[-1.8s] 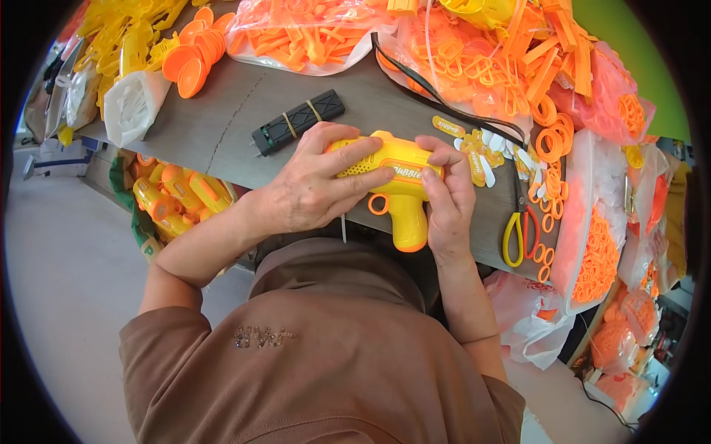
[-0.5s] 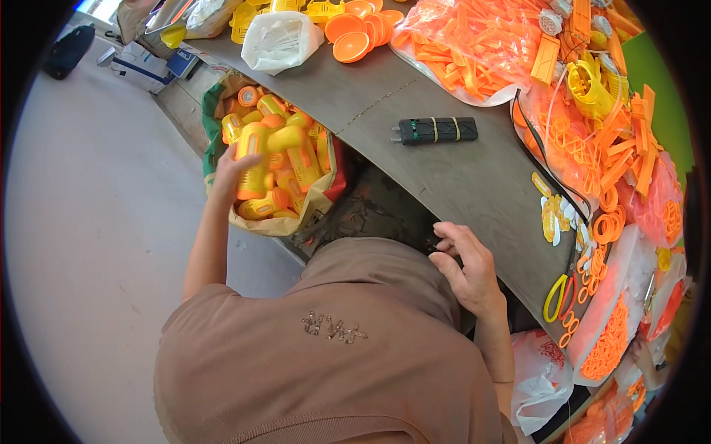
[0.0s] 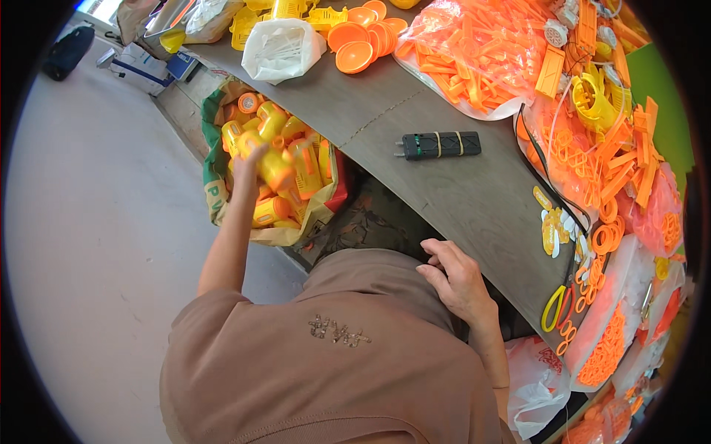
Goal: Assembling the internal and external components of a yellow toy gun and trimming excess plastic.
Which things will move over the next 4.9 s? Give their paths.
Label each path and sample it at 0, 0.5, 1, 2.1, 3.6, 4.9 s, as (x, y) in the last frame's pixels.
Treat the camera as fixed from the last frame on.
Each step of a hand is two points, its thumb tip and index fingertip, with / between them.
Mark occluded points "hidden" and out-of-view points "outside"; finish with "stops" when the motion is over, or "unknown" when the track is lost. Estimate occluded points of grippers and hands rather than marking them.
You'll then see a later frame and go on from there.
yellow gun shell half: (595, 100) (595, 100) (595, 100) (596, 91) (616, 78) (509, 210)
yellow gun shell half: hidden hidden hidden hidden (627, 105) (610, 119)
left hand: (264, 145)/(260, 140) (275, 89)/(261, 81) (284, 92)/(276, 81) (274, 78)/(266, 59) (553, 146)/(575, 120) (467, 222)/(496, 184)
right hand: (425, 269)/(428, 245) (421, 270)/(426, 245) (420, 274)/(430, 252) (597, 92)/(603, 86) (649, 78)/(646, 77) (456, 267)/(474, 249)

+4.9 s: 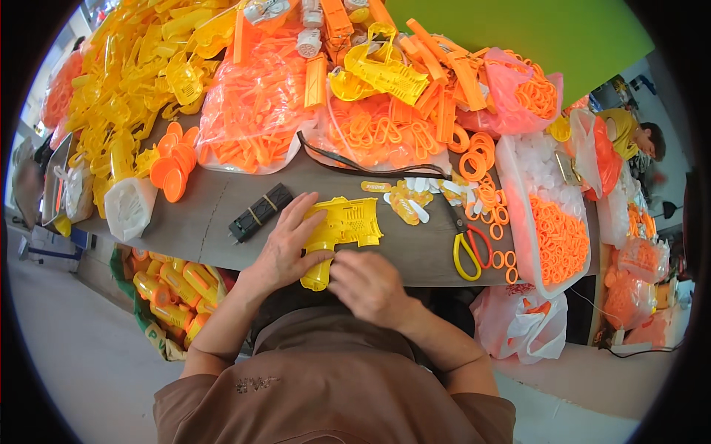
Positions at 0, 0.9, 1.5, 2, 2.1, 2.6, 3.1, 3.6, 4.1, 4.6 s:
yellow gun shell half: (339, 225) (339, 213) (326, 259) stops
orange battery compartment: (467, 80) (474, 23) outside (403, 22) (398, 37) (311, 138) (302, 162) (307, 172) (311, 179) (311, 179)
white motor mechanism with tube: hidden hidden (399, 33) (260, 71) (239, 72) (237, 31) (255, 42) (337, 160) (348, 187) (353, 194)
left hand: (325, 253)/(323, 210) (332, 242)/(315, 202) (370, 184)/(371, 158) (245, 74)/(282, 57) (227, 73)/(255, 58) (236, 35)/(254, 43) (260, 48)/(276, 64) (338, 187)/(346, 169) (352, 213)/(350, 195) (358, 215)/(349, 205)
right hand: (334, 295)/(331, 274) (467, 34)/(480, 27) (465, 5)/outside (415, 61)/(405, 18) (409, 71)/(399, 26) (331, 149)/(323, 106) (306, 21)/(284, 31) (349, 188)/(342, 182) (357, 220)/(359, 222) (364, 223)/(368, 229)

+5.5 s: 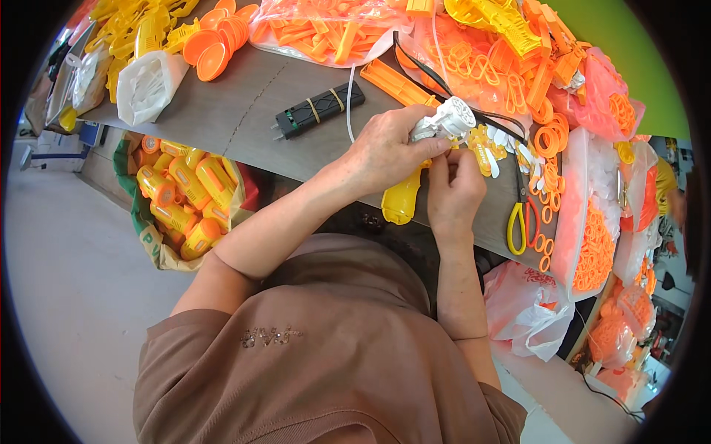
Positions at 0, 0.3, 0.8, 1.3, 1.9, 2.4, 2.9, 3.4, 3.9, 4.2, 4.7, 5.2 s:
orange battery compartment: (396, 85) (396, 85) (396, 85) (396, 85) (396, 85) (396, 85) (396, 85) (396, 85) (405, 95) (410, 106) (379, 115) (361, 146)
white motor mechanism with tube: (444, 121) (444, 120) (447, 123) (445, 121) (443, 120) (454, 123) (456, 138) (452, 131) (455, 147) (453, 156) (456, 147) (437, 139)
left hand: (442, 143)/(430, 129) (445, 147)/(434, 120) (445, 145)/(435, 123) (443, 143)/(433, 122) (443, 141)/(435, 121) (447, 142)/(442, 116) (443, 150)/(440, 122) (414, 176)/(421, 134) (391, 90)/(413, 80) (392, 107)/(414, 96) (352, 120)/(376, 102) (374, 165)/(383, 122)
right hand: (437, 152)/(443, 157) (444, 150)/(443, 153) (439, 152)/(446, 160) (434, 147)/(444, 160) (433, 151)/(438, 145) (444, 170)/(456, 157) (431, 179)/(434, 157) (472, 137)/(469, 117) (483, 150)/(470, 127) (481, 157)/(468, 133) (485, 149)/(471, 131) (448, 144)/(454, 131)

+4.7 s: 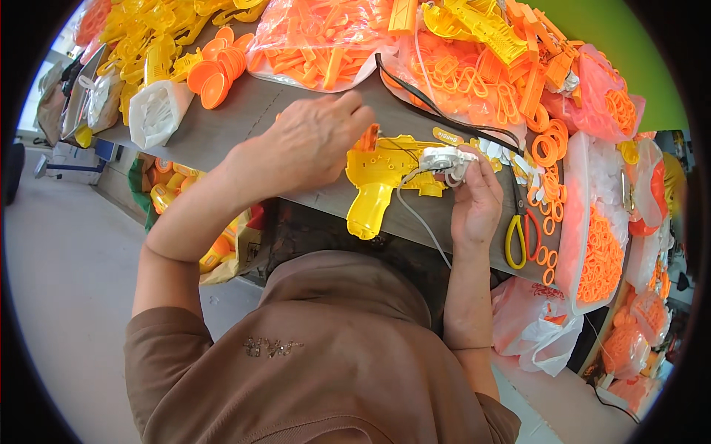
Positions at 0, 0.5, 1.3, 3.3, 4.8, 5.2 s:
yellow gun shell half: (386, 169) (386, 169) (377, 164) (400, 158) (393, 184) (393, 184)
orange battery compartment: (364, 138) (348, 168) (361, 154) (375, 156) (338, 207) (338, 207)
white motor mechanism with tube: (447, 163) (426, 157) (425, 152) (434, 147) (423, 163) (408, 154)
left hand: (339, 144)/(361, 125) (361, 186)/(368, 143) (366, 162)/(371, 137) (391, 154)/(394, 132) (391, 166)/(427, 147) (384, 160)/(407, 127)
right hand: (475, 163)/(462, 146) (436, 161)/(443, 148) (434, 162)/(443, 148) (458, 148)/(450, 139) (410, 157)/(416, 127) (406, 214)/(424, 152)

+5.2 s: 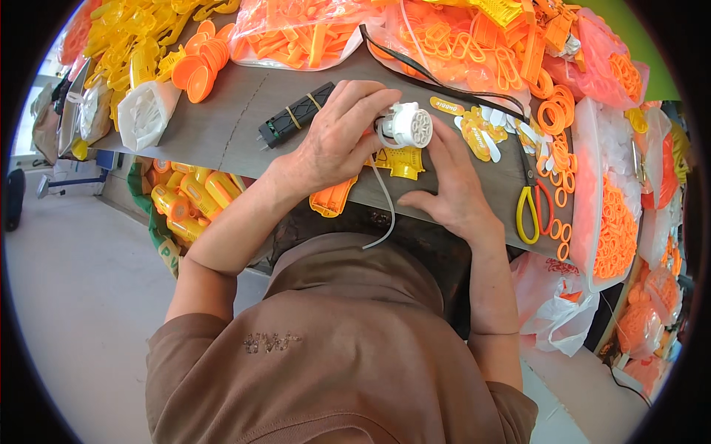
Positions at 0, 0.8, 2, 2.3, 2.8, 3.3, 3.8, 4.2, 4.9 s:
yellow gun shell half: (391, 158) (384, 121) (367, 122) (387, 136) (405, 134) (381, 116) (384, 99) (379, 103) (379, 103)
orange battery compartment: (337, 186) (339, 166) (327, 171) (342, 183) (360, 170) (366, 154) (367, 129) (366, 117) (366, 117)
white motor mechanism with tube: (404, 127) (383, 91) (374, 89) (404, 106) (429, 113) (414, 104) (418, 89) stops
scissors with yellow and red handles: (531, 192) (531, 192) (531, 192) (531, 192) (531, 192) (531, 192) (531, 192) (529, 192) (438, 262)
left hand: (380, 135)/(399, 98) (371, 119)/(383, 73) (358, 123)/(367, 72) (383, 129)/(396, 85) (409, 124)/(416, 105) (372, 132)/(383, 101) (371, 113)/(383, 81) (376, 235)/(382, 221) (392, 229)/(406, 225)
right hand: (409, 191)/(422, 124) (395, 147)/(415, 70) (364, 143)/(408, 66) (391, 151)/(431, 81) (417, 149)/(435, 95) (362, 259)/(357, 231) (402, 271)/(393, 245) (537, 216)/(542, 189) (441, 296)/(436, 236)

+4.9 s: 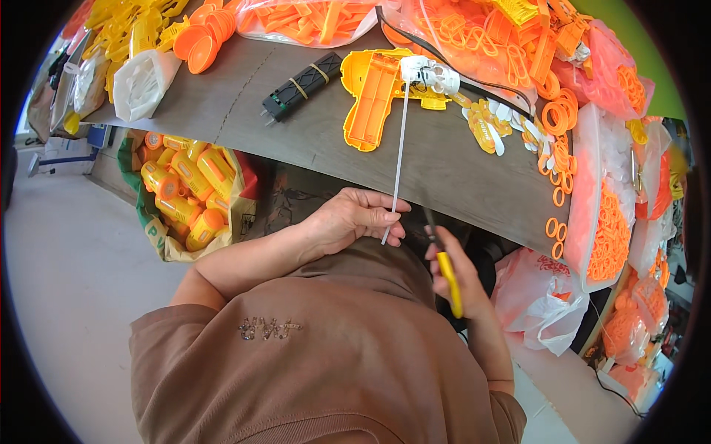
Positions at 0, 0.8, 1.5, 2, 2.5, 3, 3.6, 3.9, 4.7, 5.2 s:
scissors with yellow and red handles: (439, 250) (413, 236) (498, 213) (519, 180) stops
round translucent plastic cap: hidden hidden hidden hidden hidden hidden (595, 141) (476, 139) (454, 131) (444, 142)
left hand: (392, 213)/(406, 211) (393, 212)/(407, 209) (138, 90)/(135, 83) (347, 177)/(378, 163) (394, 184)/(419, 163) (433, 171)/(436, 156) (435, 156)/(435, 144) (446, 150)/(446, 144) (434, 139)/(431, 133) (421, 145)/(428, 142)
right hand: (441, 284)/(434, 224) (392, 254)/(402, 224) (482, 225)/(495, 191) (447, 190)/(458, 177) (412, 184)/(421, 183) (596, 130)/(595, 118) (595, 142)/(593, 136) (495, 151)/(482, 116) (462, 144)/(455, 106) (433, 163)/(452, 124)

